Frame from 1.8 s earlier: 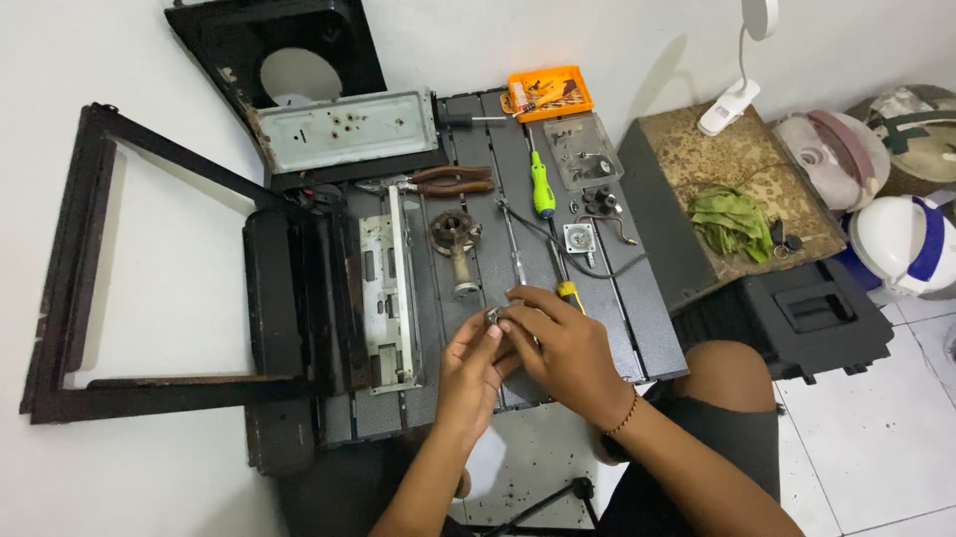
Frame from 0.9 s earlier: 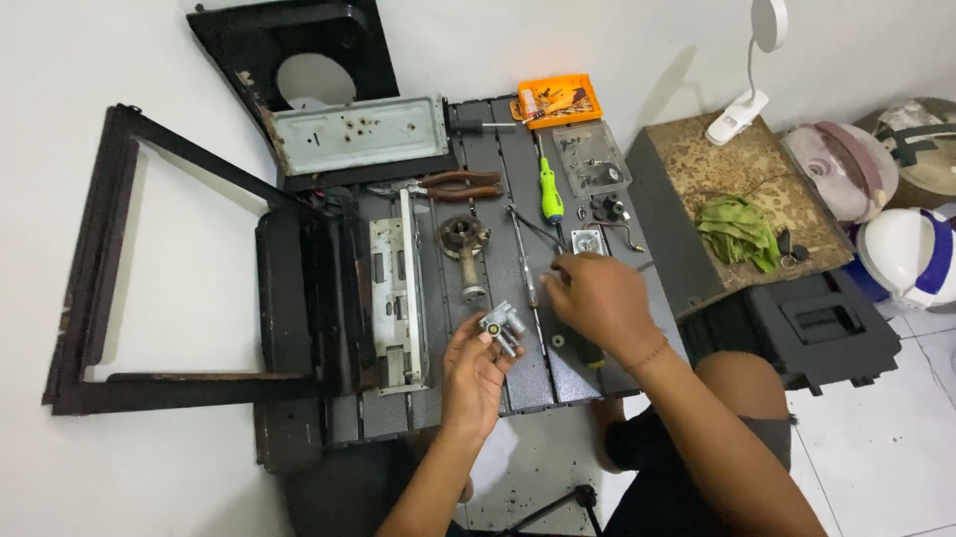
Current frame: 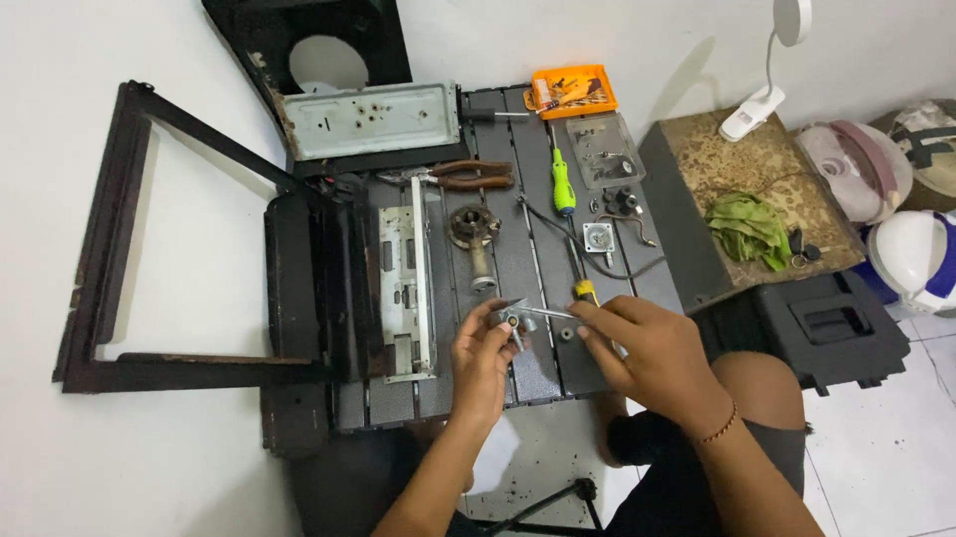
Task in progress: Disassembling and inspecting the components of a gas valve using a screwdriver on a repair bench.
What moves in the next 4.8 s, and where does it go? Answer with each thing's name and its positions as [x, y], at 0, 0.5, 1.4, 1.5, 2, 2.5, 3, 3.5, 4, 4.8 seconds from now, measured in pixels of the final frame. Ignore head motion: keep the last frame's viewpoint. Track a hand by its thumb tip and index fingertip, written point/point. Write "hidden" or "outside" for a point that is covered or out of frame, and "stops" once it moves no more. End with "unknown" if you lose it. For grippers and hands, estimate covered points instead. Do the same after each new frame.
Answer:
left hand: [509, 326]/[505, 302] [514, 329]/[507, 301] [524, 334]/[511, 306] stops
right hand: [586, 328]/[576, 314] [583, 330]/[575, 322] [589, 333]/[581, 327] [592, 332]/[581, 327] [601, 340]/[582, 331] [612, 342]/[587, 333] [613, 345]/[592, 342] [599, 336]/[592, 337] [608, 340]/[589, 334] [604, 333]/[598, 336]

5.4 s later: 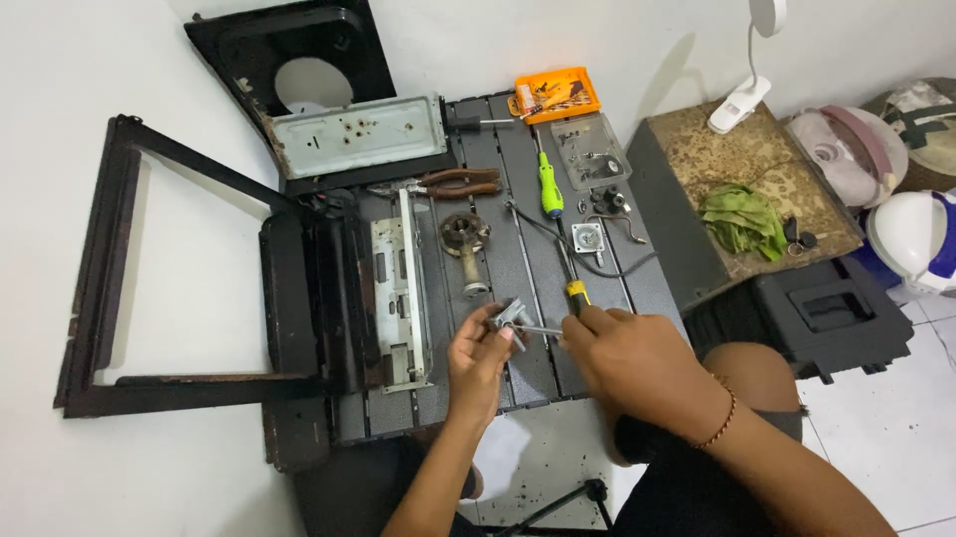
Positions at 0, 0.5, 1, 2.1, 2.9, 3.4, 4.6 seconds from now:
thin clear-handled screwdriver: [560, 333] [562, 345] [564, 346] [526, 263] stops
right hand: [586, 343]/[584, 348] [567, 356]/[565, 346] [570, 356]/[563, 346] [531, 274]/[542, 274] [512, 333]/[501, 323] [518, 325]/[509, 319] [519, 334]/[516, 314]

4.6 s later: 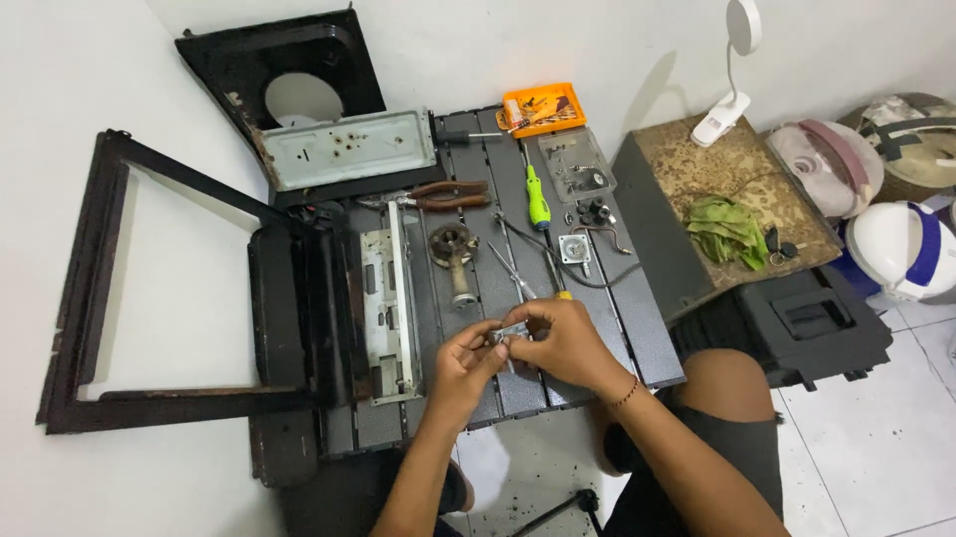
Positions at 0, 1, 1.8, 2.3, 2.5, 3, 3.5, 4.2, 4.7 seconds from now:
gray metal gas valve body: [511, 333] [506, 335] [509, 338] [502, 343] [502, 340] [495, 345] [505, 336] [514, 338] [514, 344]
left hand: [507, 349]/[502, 322] [507, 352]/[499, 324] [511, 358]/[499, 321] [495, 356]/[496, 323] [485, 351]/[501, 328] [476, 354]/[496, 334] [502, 358]/[495, 319] [514, 360]/[504, 317] [516, 366]/[509, 326]
right hand: [505, 345]/[502, 325] [509, 340]/[499, 320] [503, 351]/[503, 333] [515, 352]/[492, 330] [538, 346]/[510, 315] [528, 346]/[510, 325] [501, 346]/[502, 312] [514, 353]/[515, 331] [520, 344]/[510, 341]

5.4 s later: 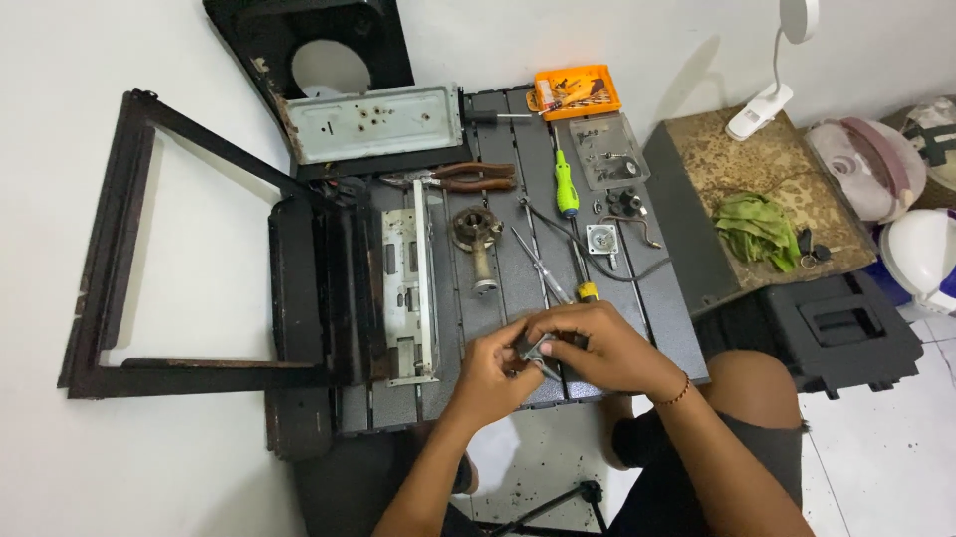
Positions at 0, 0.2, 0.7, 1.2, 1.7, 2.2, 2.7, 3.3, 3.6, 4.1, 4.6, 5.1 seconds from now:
gray metal gas valve body: [533, 348] [532, 341] [505, 322] [505, 322] [512, 327] [514, 328] [514, 325] [513, 324] [513, 323] [524, 329] stops
small brass valve pin with spring: hidden hidden hidden hidden hidden hidden hidden [585, 257] [557, 307] [548, 326] [549, 321] [541, 319]
left hand: [541, 370]/[543, 321] [531, 353]/[536, 318] [491, 330]/[508, 327] [489, 328]/[514, 321] [493, 330]/[521, 329] [496, 331]/[519, 328] [499, 328]/[518, 336] [497, 330]/[513, 331] [499, 329]/[502, 334] [509, 343]/[528, 318] [514, 346]/[531, 317] [510, 342]/[524, 327]
right hand: [540, 350]/[524, 345] [537, 326]/[519, 314] [571, 349]/[570, 331] [561, 353]/[552, 323] [629, 148]/[629, 149] [603, 152]/[625, 152] [600, 147]/[618, 150] [596, 265]/[587, 254] [565, 315]/[556, 294] [554, 330]/[547, 322] [546, 330]/[539, 312] [541, 328]/[536, 312]

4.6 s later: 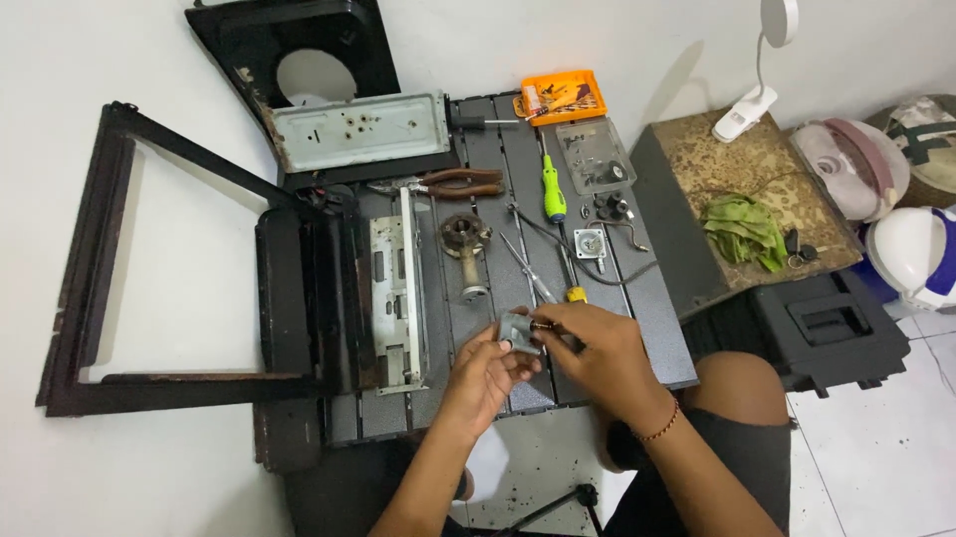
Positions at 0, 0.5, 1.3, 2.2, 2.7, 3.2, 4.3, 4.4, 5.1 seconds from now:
small brass valve pin with spring: [539, 325] [531, 323] [529, 320] [525, 320] [518, 315] [514, 313] [522, 317] stops
left hand: [506, 350]/[523, 321] [502, 346]/[516, 331] [502, 344]/[518, 312] [503, 342]/[509, 307] [497, 340]/[510, 306] [492, 335]/[511, 320] [497, 342]/[508, 307] [498, 343]/[507, 308] [503, 345]/[498, 300]
right hand: [536, 333]/[529, 316] [531, 332]/[526, 316] [537, 327]/[529, 319] [533, 330]/[527, 324] [527, 319]/[520, 307] [534, 311]/[520, 301] [534, 326]/[529, 309] stops

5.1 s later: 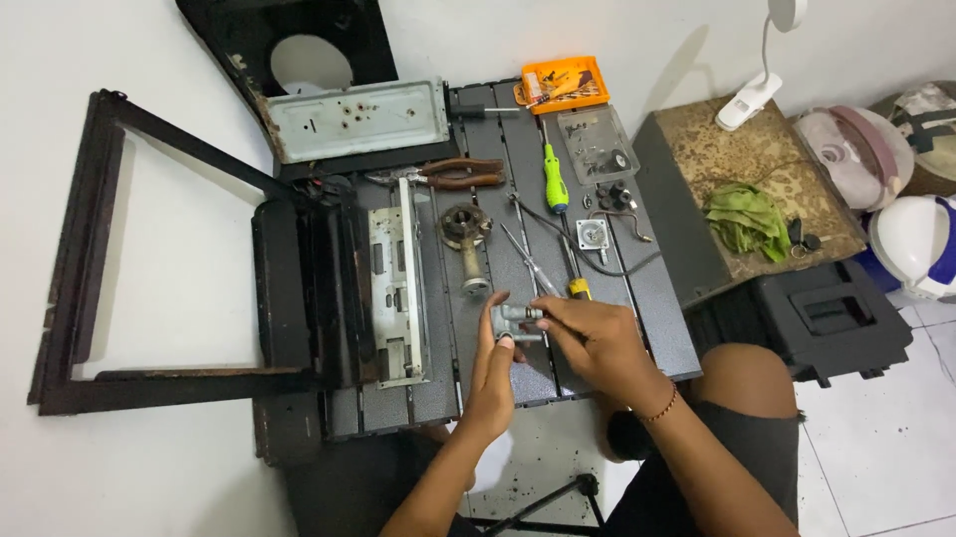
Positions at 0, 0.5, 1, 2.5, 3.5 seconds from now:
small round metal cap nut: [535, 313] [532, 313] [528, 313] [571, 295] [548, 307]
right hand: [542, 319]/[530, 303] [539, 320]/[529, 307] [537, 321]/[526, 308] [573, 305]/[567, 288] [540, 315]/[545, 294]

